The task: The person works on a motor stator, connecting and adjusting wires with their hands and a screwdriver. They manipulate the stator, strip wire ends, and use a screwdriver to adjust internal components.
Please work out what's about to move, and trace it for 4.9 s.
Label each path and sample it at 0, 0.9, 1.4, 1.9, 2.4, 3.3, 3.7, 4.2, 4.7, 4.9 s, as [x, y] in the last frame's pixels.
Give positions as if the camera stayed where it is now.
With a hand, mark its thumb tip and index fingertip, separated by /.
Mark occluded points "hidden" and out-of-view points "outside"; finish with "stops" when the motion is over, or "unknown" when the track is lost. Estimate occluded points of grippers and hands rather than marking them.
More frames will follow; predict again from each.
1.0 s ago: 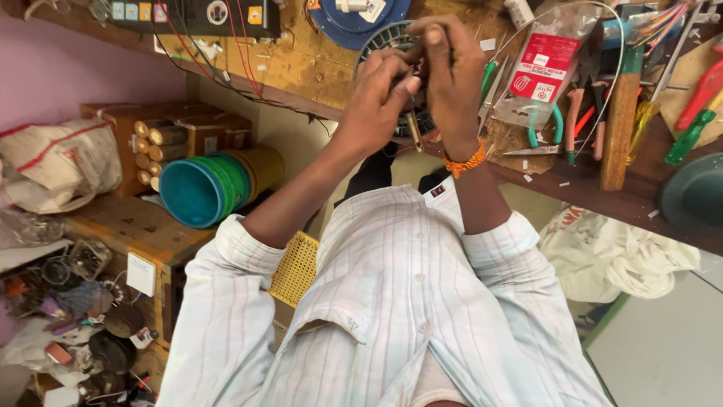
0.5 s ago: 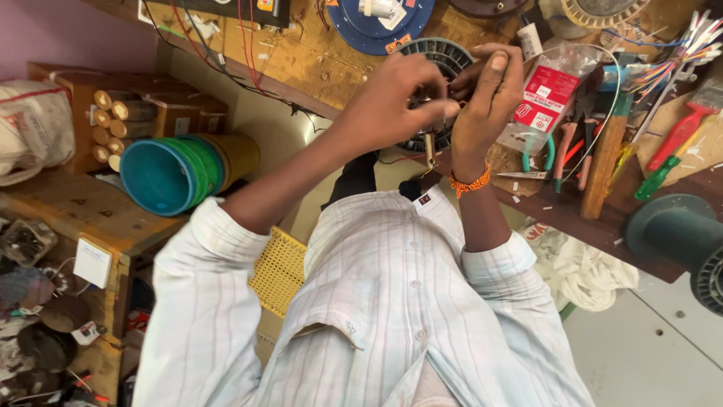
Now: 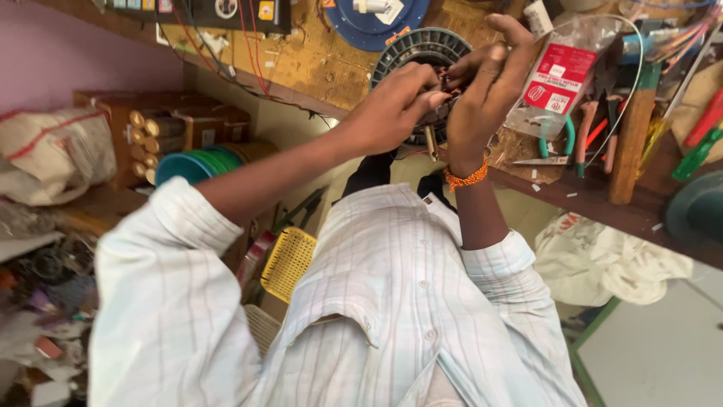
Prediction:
motor stator with copper windings and shaft: [438, 86] [398, 98] [404, 89] [402, 82] [407, 77] [405, 83] [416, 76] [420, 85] [430, 84] [433, 81]
left hand: [434, 92]/[428, 90] [421, 183]/[418, 199] [407, 109]/[400, 56] [410, 101]/[403, 52] [408, 92]/[410, 61] [408, 104]/[406, 59] [415, 94]/[417, 65] [414, 102]/[413, 74] [423, 105]/[421, 80] [426, 103]/[420, 77]
right hand: [501, 43]/[492, 22] [463, 175]/[463, 171] [497, 146]/[506, 140] [422, 109]/[427, 116] [426, 107]/[433, 108] [424, 94]/[420, 88] [426, 94]/[427, 87] [421, 108]/[412, 103] [425, 109]/[415, 107] [422, 107]/[416, 109]

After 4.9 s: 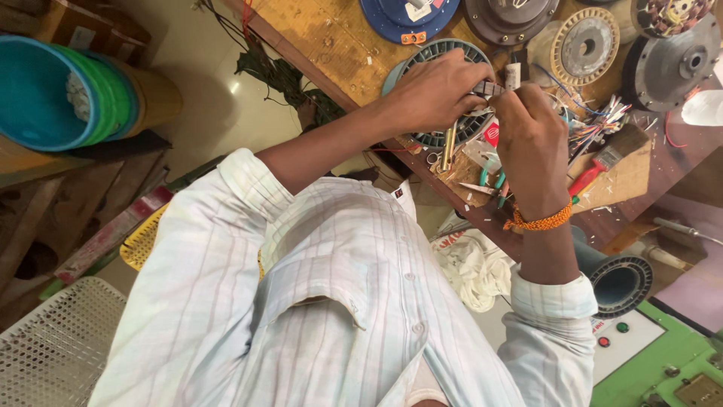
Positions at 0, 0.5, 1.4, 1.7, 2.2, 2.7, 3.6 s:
motor stator with copper windings and shaft: [477, 89] [485, 93] [451, 93] [451, 93] [452, 98] [449, 97] [426, 101]
left hand: [482, 106]/[485, 80] [483, 111]/[485, 87] [456, 133]/[463, 95] [460, 130]/[465, 94] [466, 127]/[466, 95] [465, 128]/[466, 97] [328, 97]/[327, 96]
right hand: [500, 106]/[496, 107] [496, 107]/[497, 100] [455, 128]/[478, 102] [457, 123]/[479, 100] [465, 123]/[483, 103] [474, 126]/[487, 103] [425, 171]/[425, 163]

